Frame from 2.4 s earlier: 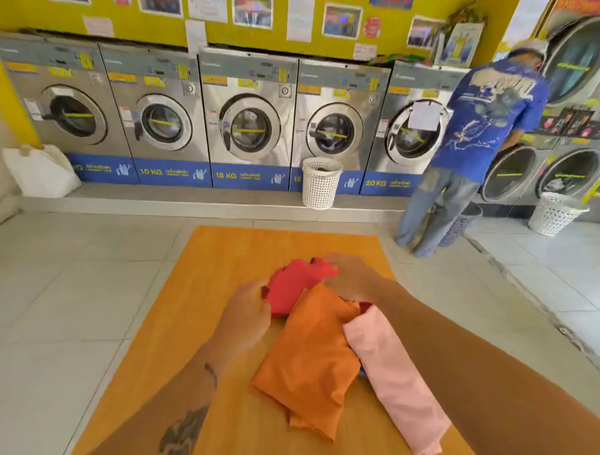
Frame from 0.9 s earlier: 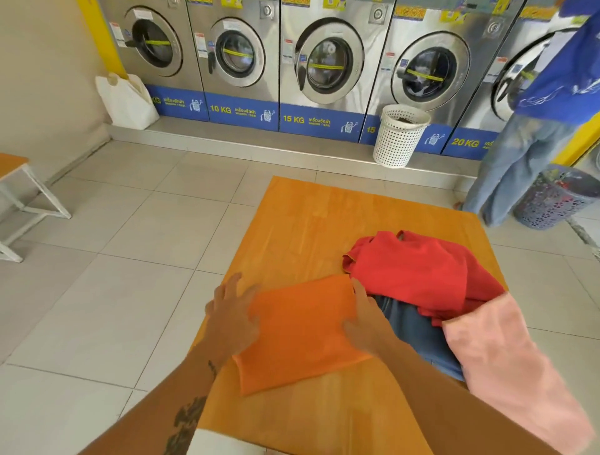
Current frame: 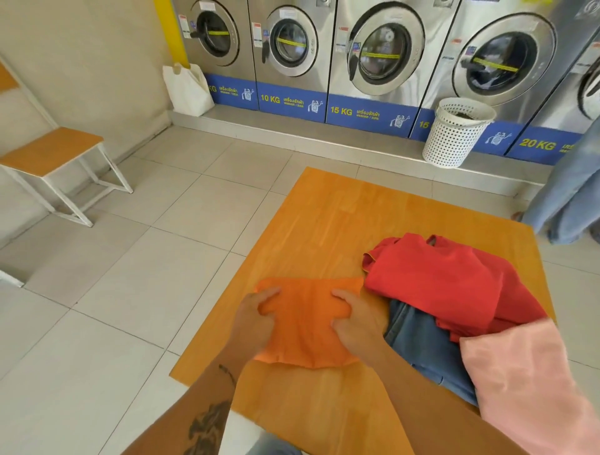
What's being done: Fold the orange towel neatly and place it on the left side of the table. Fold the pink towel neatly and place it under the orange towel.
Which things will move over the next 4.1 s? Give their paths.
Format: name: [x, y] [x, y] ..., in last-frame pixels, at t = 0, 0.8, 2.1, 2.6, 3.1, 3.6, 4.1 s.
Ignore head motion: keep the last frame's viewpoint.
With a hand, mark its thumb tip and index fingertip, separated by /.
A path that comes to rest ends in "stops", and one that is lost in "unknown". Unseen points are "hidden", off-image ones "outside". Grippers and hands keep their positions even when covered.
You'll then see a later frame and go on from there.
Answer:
folded orange cloth: [307, 321] [337, 181] [334, 191] stops
folded pink cloth: [530, 389] [530, 389] [530, 389] [553, 424] [532, 432] [513, 445] [436, 346]
left hand: [271, 311]/[281, 285] [312, 172]/[316, 159] [423, 283]/[448, 265] [501, 366]/[511, 335] [482, 400]/[453, 364] [481, 400]/[490, 366] [385, 312]/[408, 277]
right hand: [337, 321]/[333, 289] [362, 192]/[367, 178] [524, 325]/[526, 298] [574, 451]/outside [572, 454]/outside outside [483, 339]/[484, 308]

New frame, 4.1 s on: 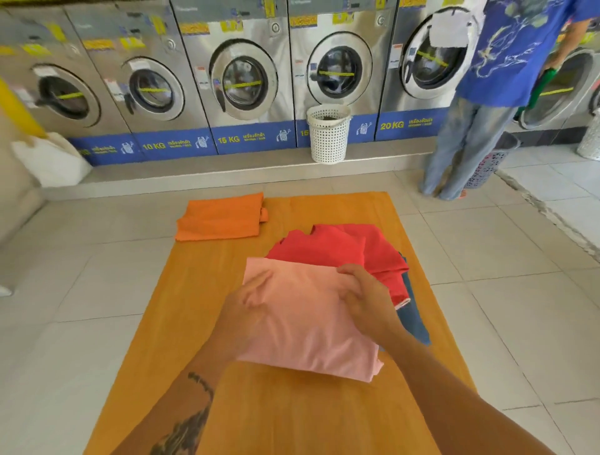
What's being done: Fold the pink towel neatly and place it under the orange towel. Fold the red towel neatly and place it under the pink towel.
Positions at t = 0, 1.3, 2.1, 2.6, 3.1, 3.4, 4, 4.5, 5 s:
folded pink cloth: [307, 317] [204, 267] [208, 263] stops
red collared shirt: [317, 250] [317, 250] [317, 261] [312, 258] [238, 263] [191, 322] [190, 330] [193, 333] [182, 334]
left hand: [264, 307]/[274, 270] [179, 269]/[182, 254] [290, 257]/[283, 242] [288, 251]/[285, 231] [199, 263]/[198, 238] [142, 326]/[144, 299] [145, 323]/[148, 303] [165, 335]/[166, 309] [316, 297]/[316, 269]
right hand: [345, 295]/[337, 271] [213, 269]/[219, 247] [340, 266]/[350, 240] [329, 253]/[334, 236] [261, 261]/[255, 230] [211, 328]/[205, 302] [214, 335]/[209, 304] [222, 341]/[221, 308] [391, 289]/[391, 259]

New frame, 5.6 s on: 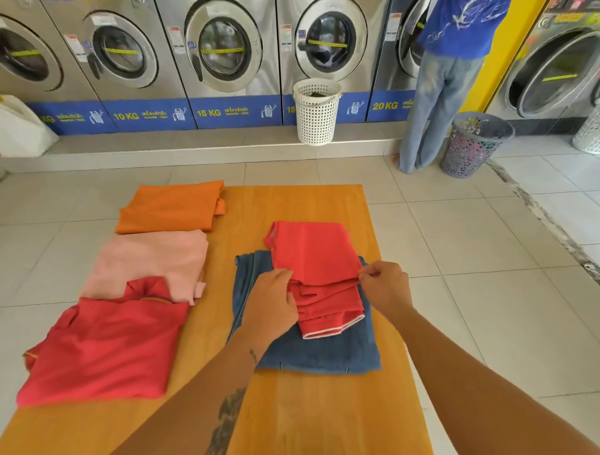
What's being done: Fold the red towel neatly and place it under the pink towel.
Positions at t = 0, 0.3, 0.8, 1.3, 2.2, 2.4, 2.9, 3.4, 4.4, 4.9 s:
red garment with white trim: [317, 275] [316, 274] [315, 275] [300, 278] [279, 304] [279, 304] [262, 329] [226, 351] [57, 432] [63, 432]
left hand: [289, 291]/[289, 267] [290, 313]/[294, 301] [298, 283]/[295, 270] [260, 269]/[276, 266] [248, 320]/[210, 301] [259, 325]/[213, 293] [215, 349]/[198, 294] [165, 350]/[174, 323] [7, 419]/[19, 390] [40, 406]/[58, 377]
right hand: [368, 276]/[356, 277] [373, 304]/[367, 311] [347, 276]/[354, 267] [316, 295]/[339, 264] [301, 258]/[297, 247] [304, 274]/[305, 260] [310, 312]/[309, 298] [280, 333]/[253, 314] [130, 417]/[127, 384] [185, 398]/[169, 381]

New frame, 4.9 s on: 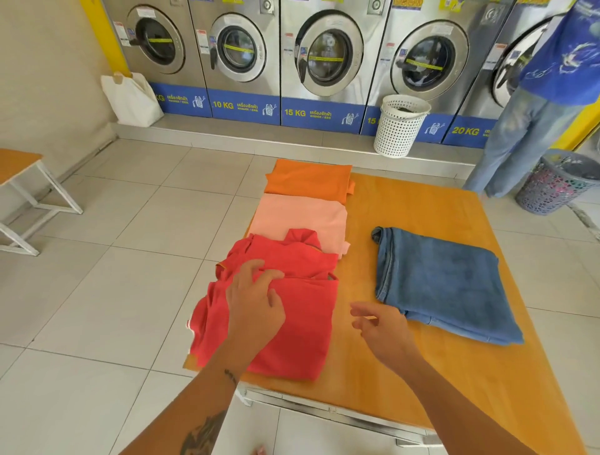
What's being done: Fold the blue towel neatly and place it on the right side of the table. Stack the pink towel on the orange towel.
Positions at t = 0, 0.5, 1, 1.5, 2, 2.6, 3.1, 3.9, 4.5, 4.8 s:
folded pink cloth: [301, 218] [301, 218] [301, 218] [301, 218] [301, 218] [301, 218] [303, 217] [304, 172] [303, 172] [302, 179]
folded blue jeans: [444, 283] [444, 283] [439, 285] [436, 218] [439, 215] stops
left hand: [270, 295]/[283, 277] [412, 276]/[411, 254] [416, 276]/[401, 248] [415, 207]/[408, 188] [407, 215]/[406, 202] [335, 228]/[340, 211] [264, 211]/[267, 198] [275, 167]/[279, 150] [271, 174]/[274, 166] [257, 215]/[261, 206]
right hand: [362, 322]/[348, 306] [493, 298]/[484, 280] [490, 295]/[492, 273] [475, 217]/[475, 201] [482, 231]/[484, 212] [416, 230]/[411, 214] [332, 219]/[338, 209] [336, 176]/[331, 156] [339, 185]/[344, 177] [335, 228]/[337, 221]

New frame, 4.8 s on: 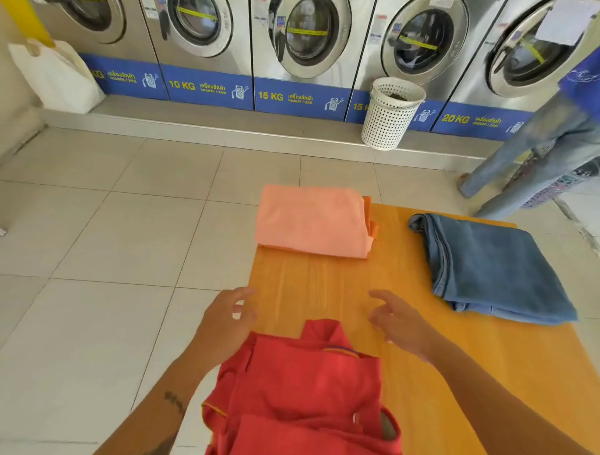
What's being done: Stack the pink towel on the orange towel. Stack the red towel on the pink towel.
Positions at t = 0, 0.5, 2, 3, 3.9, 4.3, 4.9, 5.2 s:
red collared shirt: [302, 377] [316, 380] [319, 201] [312, 211] stops
red garment with white trim: [305, 440] [305, 440] [305, 440] [305, 440] [323, 439] [339, 418] [338, 426] [343, 425]
left hand: [256, 306]/[259, 287] [283, 373]/[284, 326] [290, 182]/[294, 165] [264, 256]/[278, 243] outside/[280, 397] [309, 424]/[296, 362] [293, 417]/[304, 378] [308, 426]/[317, 389]
right hand: [369, 314]/[367, 296] [351, 388]/[354, 343] [356, 197]/[350, 177] [367, 255]/[367, 232] outside/[412, 395] outside/[411, 377] [403, 439]/[404, 396] outside/[390, 409]

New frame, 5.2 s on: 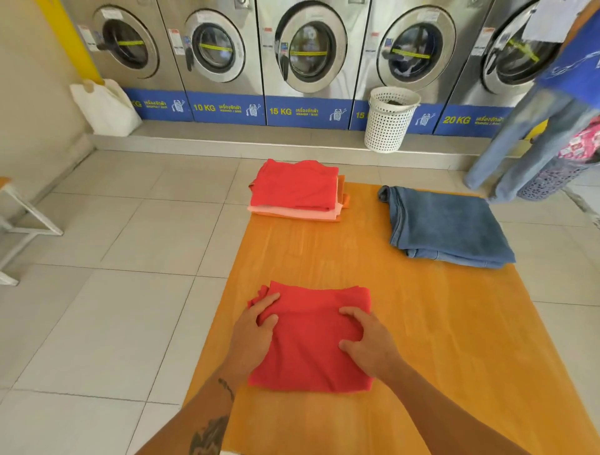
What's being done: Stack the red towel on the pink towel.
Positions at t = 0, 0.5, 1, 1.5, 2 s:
red garment with white trim: [311, 336] [309, 234] [300, 185] stops
left hand: [274, 315]/[282, 291] [274, 209]/[282, 192] [279, 173]/[282, 163] [293, 171]/[294, 159] [295, 173]/[295, 161]
right hand: [341, 342]/[338, 310] [340, 234]/[338, 205] [326, 181]/[327, 166] [303, 174]/[307, 159] [305, 177]/[315, 162]

